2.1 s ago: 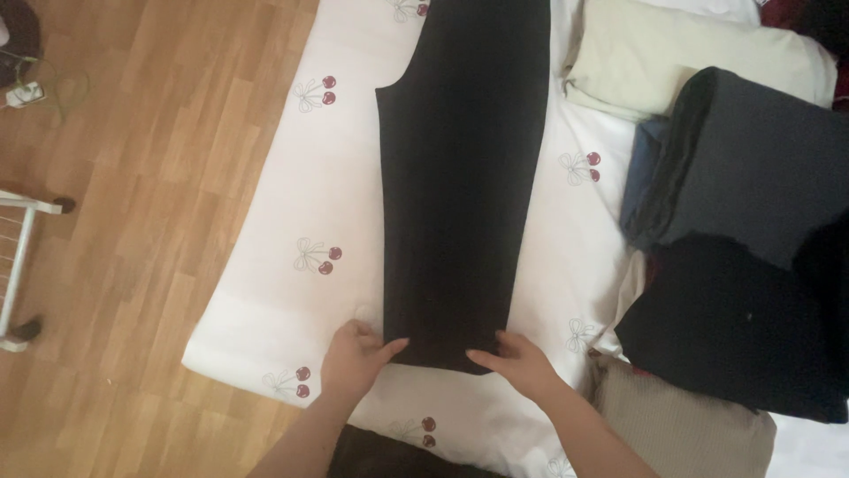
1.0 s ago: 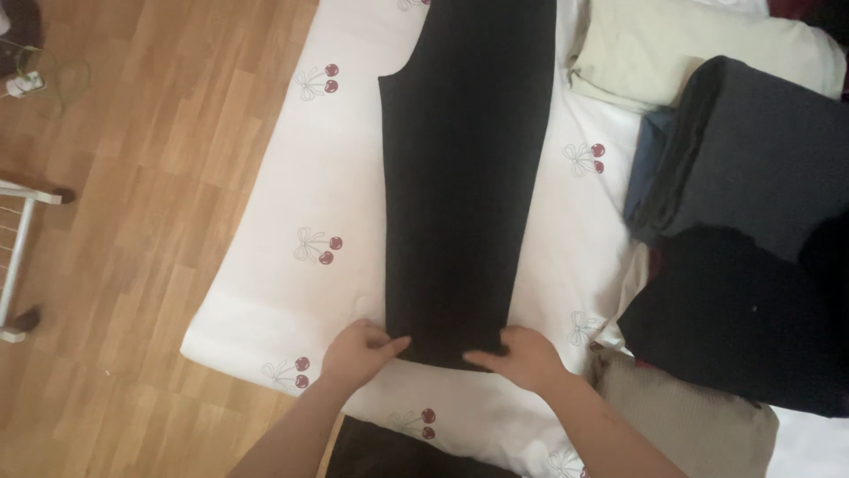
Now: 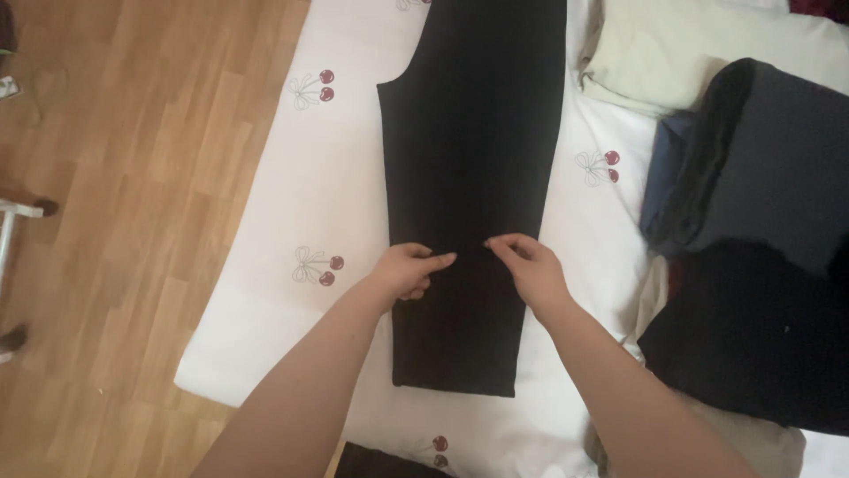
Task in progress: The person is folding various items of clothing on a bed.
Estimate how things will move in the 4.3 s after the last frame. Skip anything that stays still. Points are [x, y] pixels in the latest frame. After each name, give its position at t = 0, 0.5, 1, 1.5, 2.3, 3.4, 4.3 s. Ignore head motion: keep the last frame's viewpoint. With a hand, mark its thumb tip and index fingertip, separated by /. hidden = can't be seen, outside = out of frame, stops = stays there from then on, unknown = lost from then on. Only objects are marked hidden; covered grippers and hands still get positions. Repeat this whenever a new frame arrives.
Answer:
black trousers: [468, 170] [466, 153] [474, 119] [471, 110] [459, 174] [469, 161] [467, 162]
left hand: [453, 258]/[430, 256] [439, 255]/[418, 251] [457, 152]/[435, 144] [436, 164]/[370, 138] [426, 287]/[400, 278] [444, 163]/[436, 126] [431, 161]/[417, 142]
right hand: [491, 246]/[491, 245] [489, 273]/[513, 261] [516, 180]/[537, 172] [501, 179]/[544, 182] [478, 284]/[494, 287] [475, 238]/[482, 221] [446, 215]/[466, 194]

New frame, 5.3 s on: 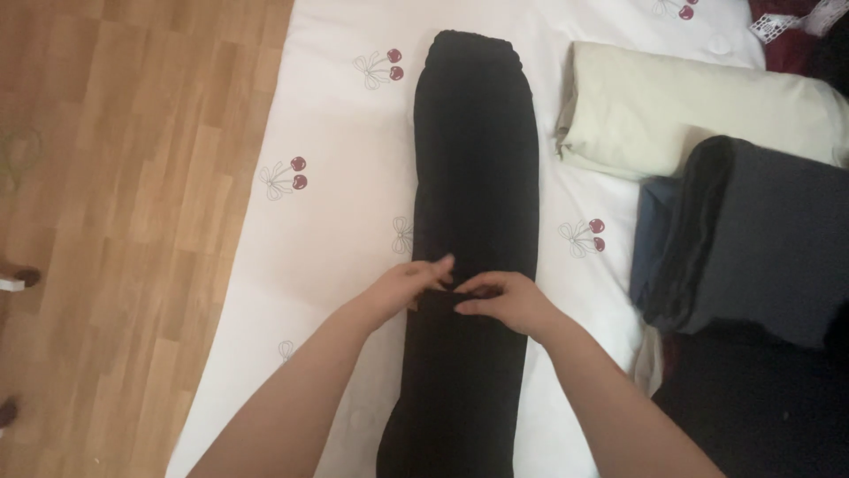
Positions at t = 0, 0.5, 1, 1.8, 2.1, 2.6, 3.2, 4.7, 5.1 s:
black trousers: [472, 259] [471, 251] [472, 257] [462, 264] [464, 270] [462, 271] [465, 277] [473, 240] [467, 224]
left hand: [447, 262]/[448, 284] [451, 277]/[439, 258] [448, 327]/[423, 319] [423, 472]/[396, 453] [417, 467]/[392, 463] [415, 474]/[389, 449] [395, 461]/[377, 448] [443, 216]/[413, 219] [454, 101]/[430, 113]
right hand: [462, 318]/[458, 301] [466, 278]/[495, 261] [471, 285]/[490, 268] [468, 456]/[472, 434] [470, 470]/[478, 446] [490, 475]/[502, 466] outside [501, 243]/[541, 226] [499, 128]/[512, 121]

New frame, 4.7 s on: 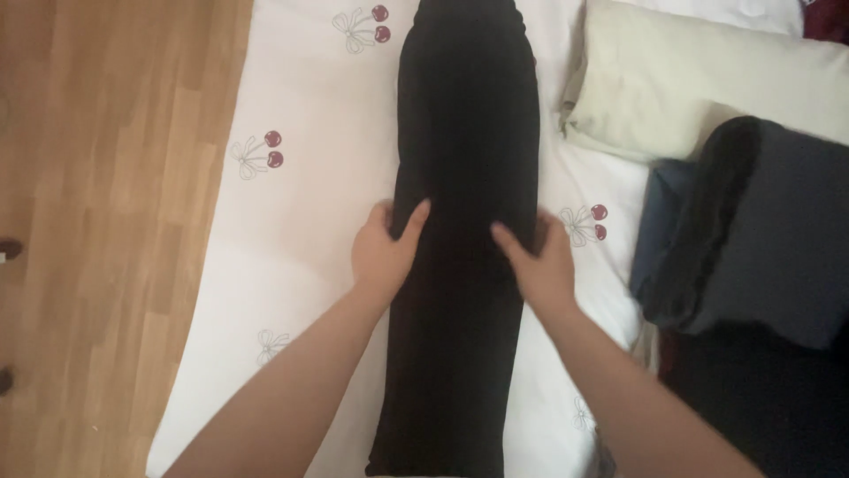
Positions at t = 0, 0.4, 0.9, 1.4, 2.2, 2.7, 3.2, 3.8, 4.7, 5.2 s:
black trousers: [460, 232] [455, 214] [455, 218] [447, 216] [448, 308] [455, 312] [453, 322] [452, 315] [442, 298] [447, 308]
left hand: [426, 208]/[395, 208] [438, 72]/[413, 85] [417, 25]/[432, 57] [431, 58]/[426, 20] [412, 232]/[425, 213] [428, 213]/[406, 197] [401, 173]/[403, 203] [432, 165]/[442, 178] [431, 147]/[404, 167] [458, 211]/[452, 167]
right hand: [492, 236]/[537, 215] [491, 104]/[507, 94] [480, 31]/[472, 39] [475, 47]/outside [527, 251]/[498, 214] [515, 209]/[547, 200] [506, 232]/[549, 222] [500, 212]/[482, 212] [469, 214]/[551, 162] [460, 237]/[457, 192]

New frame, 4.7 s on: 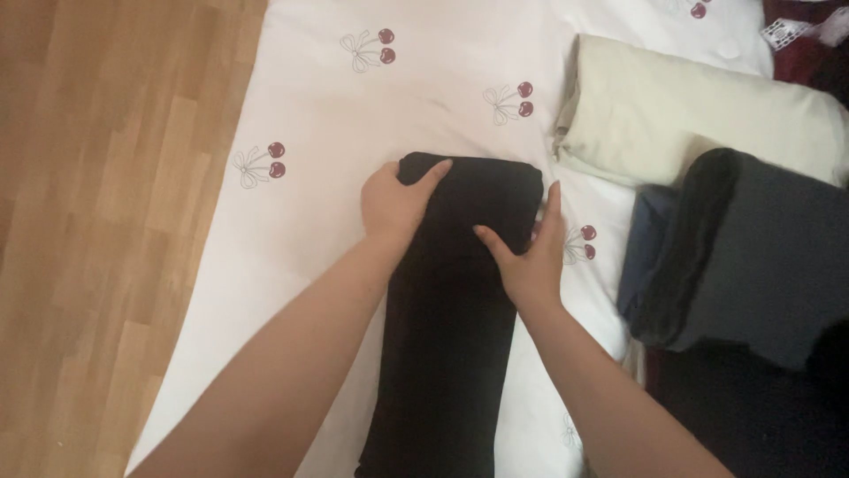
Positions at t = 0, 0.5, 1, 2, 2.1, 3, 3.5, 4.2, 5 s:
black trousers: [451, 312] [456, 323] [461, 320] [458, 348] [458, 363] [460, 394] [448, 407] [449, 386] [451, 401]
left hand: [446, 166]/[418, 183] [470, 228]/[465, 185] [450, 200]/[394, 170] [430, 287]/[422, 254] [416, 324]/[417, 293] [412, 447]/[384, 462] [403, 464]/[371, 477] [398, 314]/[389, 324] [413, 342]/[407, 306]
right hand: [480, 232]/[560, 185] [471, 253]/[469, 210] [533, 185]/[561, 185] [533, 306]/[561, 282] [532, 346]/[554, 330] [512, 462]/[512, 457] [479, 412]/[528, 369] [483, 349]/[497, 338] [465, 364]/[489, 317]

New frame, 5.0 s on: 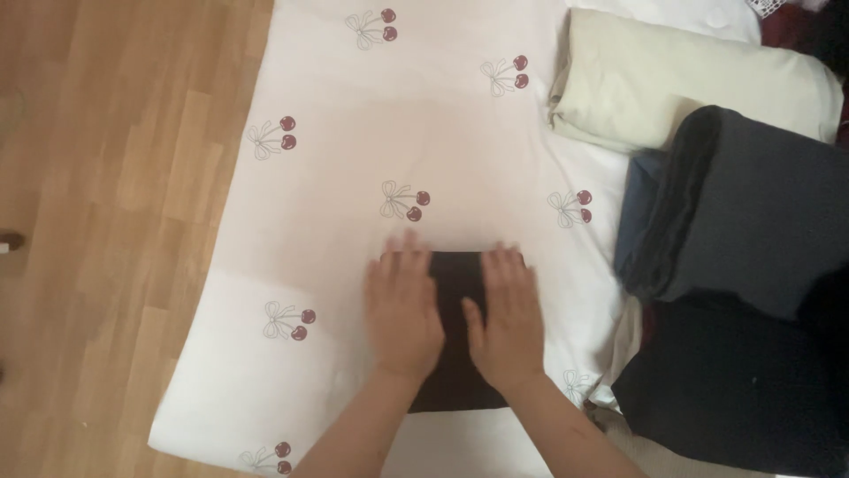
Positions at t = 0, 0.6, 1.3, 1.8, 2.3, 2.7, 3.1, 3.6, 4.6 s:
black trousers: [455, 332] [454, 328] [455, 324] [460, 330] [579, 408] outside outside outside outside
left hand: [416, 277]/[410, 243] [446, 289]/[443, 249] [410, 316]/[366, 298] [428, 320]/[415, 329] [623, 431]/[566, 387] outside outside outside outside/[703, 442]
right hand: [468, 301]/[489, 252] [459, 298]/[467, 254] [488, 314]/[508, 311] [491, 339]/[514, 318] [643, 463]/[648, 452] outside outside outside outside

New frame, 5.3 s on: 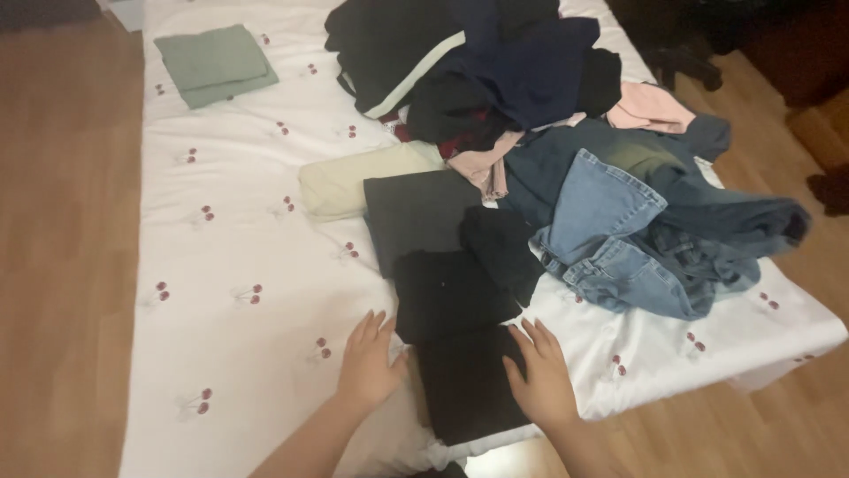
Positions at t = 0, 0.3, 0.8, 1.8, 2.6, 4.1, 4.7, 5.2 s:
black top with white lettering: [501, 250] [501, 250] [501, 250] [501, 250] [531, 228] [324, 333] [259, 343] [263, 323]
left hand: [401, 356]/[389, 319] [385, 341]/[374, 303] [378, 283]/[373, 248] [515, 216]/[501, 205] [552, 186]/[550, 182] [249, 337]/[260, 317] [190, 316]/[199, 317] [90, 338]/[68, 342]
right hand: [508, 360]/[514, 327] [515, 352]/[519, 316] [527, 295]/[533, 261] [638, 203]/[630, 180] [607, 211]/[598, 185] [320, 265]/[308, 284] [294, 308]/[284, 284] [305, 226]/[297, 216]

